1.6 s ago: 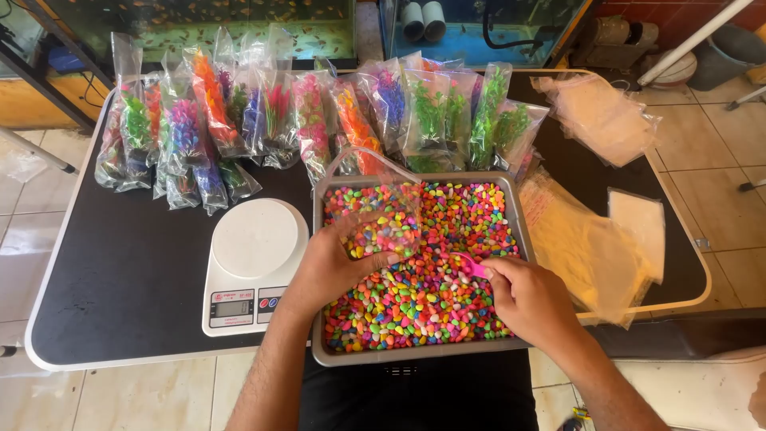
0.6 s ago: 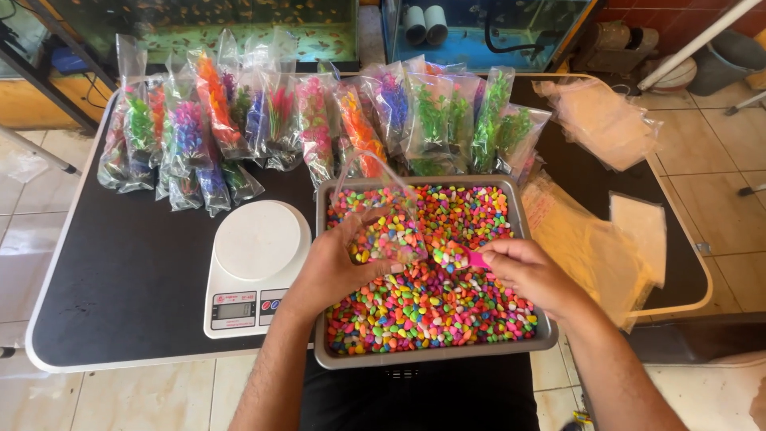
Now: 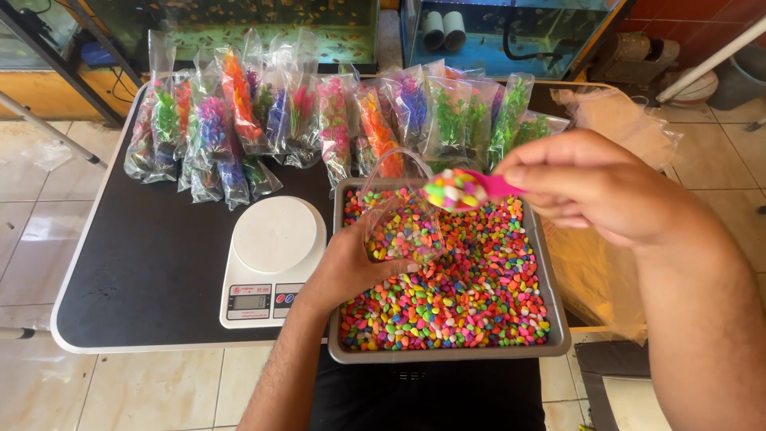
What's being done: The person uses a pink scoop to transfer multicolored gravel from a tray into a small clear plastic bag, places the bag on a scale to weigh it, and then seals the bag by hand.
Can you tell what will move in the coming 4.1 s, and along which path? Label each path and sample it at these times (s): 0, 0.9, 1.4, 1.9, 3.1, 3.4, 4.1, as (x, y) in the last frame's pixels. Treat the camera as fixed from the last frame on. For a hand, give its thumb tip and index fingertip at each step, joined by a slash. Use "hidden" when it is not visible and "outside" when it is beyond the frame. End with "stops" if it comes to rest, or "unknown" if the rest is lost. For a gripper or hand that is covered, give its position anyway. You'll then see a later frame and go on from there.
pink plastic scoop: (485, 188) (428, 179) (555, 173) (533, 249) (495, 274) (519, 256) (452, 176)
left hand: (415, 268)/(399, 199) (417, 274)/(398, 211) (415, 272)/(412, 239) (425, 268)/(412, 202) (427, 282)/(408, 209) (422, 274)/(412, 210) (422, 271)/(410, 209)
right hand: (513, 178)/(499, 201) (474, 189)/(446, 181) (585, 180)/(567, 170) (559, 272)/(542, 258) (515, 276)/(499, 276) (543, 259)/(530, 269) (468, 172)/(458, 199)

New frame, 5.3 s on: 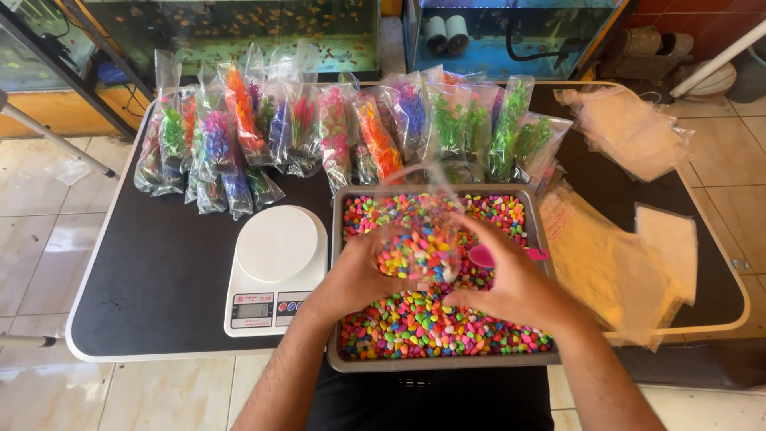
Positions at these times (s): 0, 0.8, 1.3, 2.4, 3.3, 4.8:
small clear plastic bag of gravel: (418, 233) (437, 243) (431, 239) (259, 229) (257, 234) (296, 225)
left hand: (424, 292)/(418, 231) (434, 306)/(413, 221) (417, 293)/(403, 232) (284, 272)/(254, 223) (256, 275)/(211, 205) (325, 267)/(277, 190)
right hand: (441, 305)/(452, 220) (435, 286)/(437, 234) (430, 296)/(430, 234) (441, 277)/(436, 249) stops

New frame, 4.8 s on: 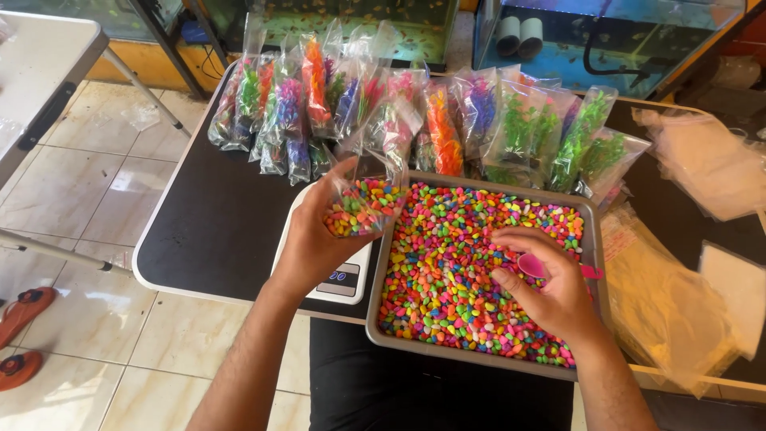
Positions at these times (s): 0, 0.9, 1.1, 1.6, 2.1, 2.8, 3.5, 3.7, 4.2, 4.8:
pink plastic scoop: (542, 268) (547, 272) (599, 225) (465, 240) (482, 269) (497, 256) (555, 263) (546, 266) stops
small clear plastic bag of gravel: (365, 192) (475, 240) (473, 244) (464, 249) (471, 262) (472, 263) (428, 212) (361, 185) (321, 189) (317, 197)
left hand: (382, 238)/(353, 154) (475, 299)/(479, 247) (470, 301)/(476, 251) (475, 302)/(477, 248) (476, 304)/(483, 263) (473, 304)/(473, 240) (440, 276)/(419, 194) (376, 243)/(346, 158) (339, 223)/(314, 175) (270, 204)/(251, 135)
right hand: (493, 271)/(492, 242) (572, 282)/(573, 271) (633, 254)/(638, 238) (511, 249)/(496, 251) (513, 272)/(513, 289) (526, 251)/(511, 260) (584, 265)/(574, 264) (573, 274)/(565, 264) stops

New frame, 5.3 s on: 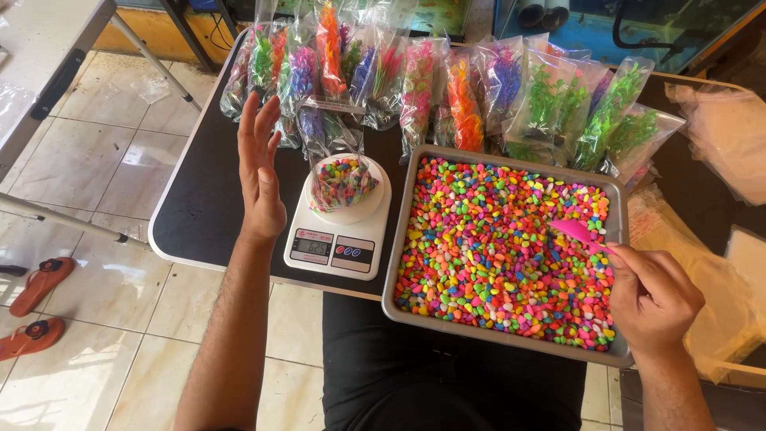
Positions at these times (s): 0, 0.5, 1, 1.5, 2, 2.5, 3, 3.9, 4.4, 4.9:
pink plastic scoop: (583, 235) (578, 228) (330, 141) (332, 172) (344, 181) (349, 167) (476, 154) (543, 218) (541, 219) (556, 213)
left hand: (266, 167)/(255, 100) (292, 193)/(275, 121) (334, 215)/(300, 150) (331, 210)/(316, 171) (332, 205)/(317, 173) (333, 207)/(316, 170) (249, 194)/(272, 160) (388, 249)/(397, 231) (392, 253)/(392, 254) (378, 230)/(374, 224)
right hand: (622, 250)/(615, 248) (618, 241)/(612, 235) (351, 130)/(356, 142) (357, 170)/(361, 180) (359, 178)/(365, 188) (370, 154)/(363, 161) (503, 145)/(492, 147) (570, 224)/(565, 213) (567, 227)/(565, 213) (584, 225)/(583, 217)

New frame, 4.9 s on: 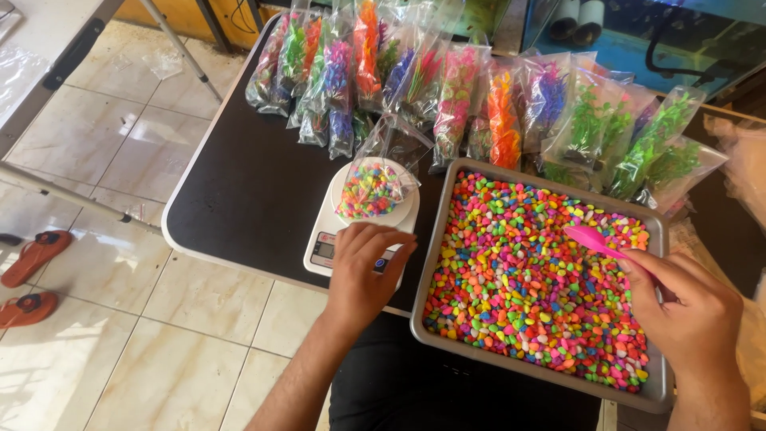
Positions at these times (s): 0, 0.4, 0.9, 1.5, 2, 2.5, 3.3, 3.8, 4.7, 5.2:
pink plastic scoop: (598, 244) (591, 249) (439, 158) (410, 136) (373, 163) (381, 178) (447, 166) (615, 232) (421, 147) (384, 187)
left hand: (414, 246)/(411, 239) (495, 289)/(494, 262) (294, 189)/(307, 171) (370, 227)/(344, 176) (363, 218)/(347, 175) (356, 204)/(348, 178) (295, 186)/(316, 171) (242, 200)/(277, 188) (363, 226)/(340, 180) (368, 214)/(351, 178)
right hand: (629, 260)/(628, 252) (619, 267)/(619, 255) (456, 153)/(448, 154) (416, 135)/(416, 136) (387, 162)/(388, 163) (391, 175)/(388, 177) (467, 158)/(463, 158) (662, 236)/(652, 225) (436, 149)/(426, 148) (401, 183)/(397, 177)

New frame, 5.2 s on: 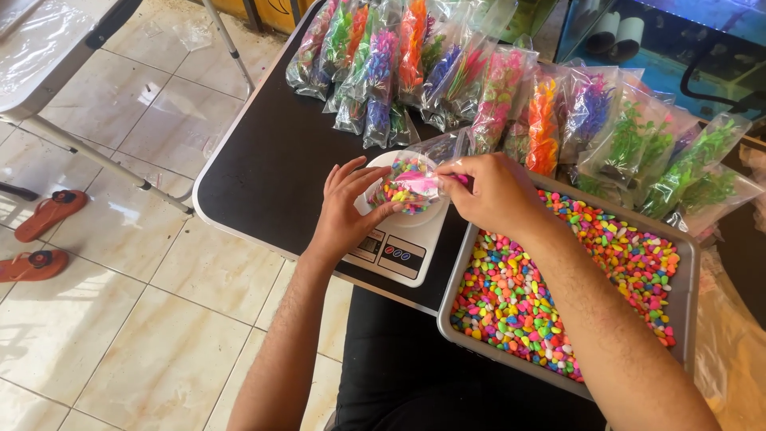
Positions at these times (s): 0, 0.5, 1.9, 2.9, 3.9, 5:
pink plastic scoop: (426, 181) (424, 178) (632, 247) (488, 141) (492, 140) (477, 142)
left hand: (405, 206)/(391, 169) (402, 199)/(391, 167) (303, 178)/(329, 173) (311, 167)/(347, 152) (297, 177)/(335, 159) (293, 176)/(327, 162)
right hand: (445, 179)/(439, 173) (441, 176)/(433, 173) (668, 251)/(651, 242) (511, 127)/(500, 128) (517, 124)/(505, 125) (503, 129)/(494, 132)

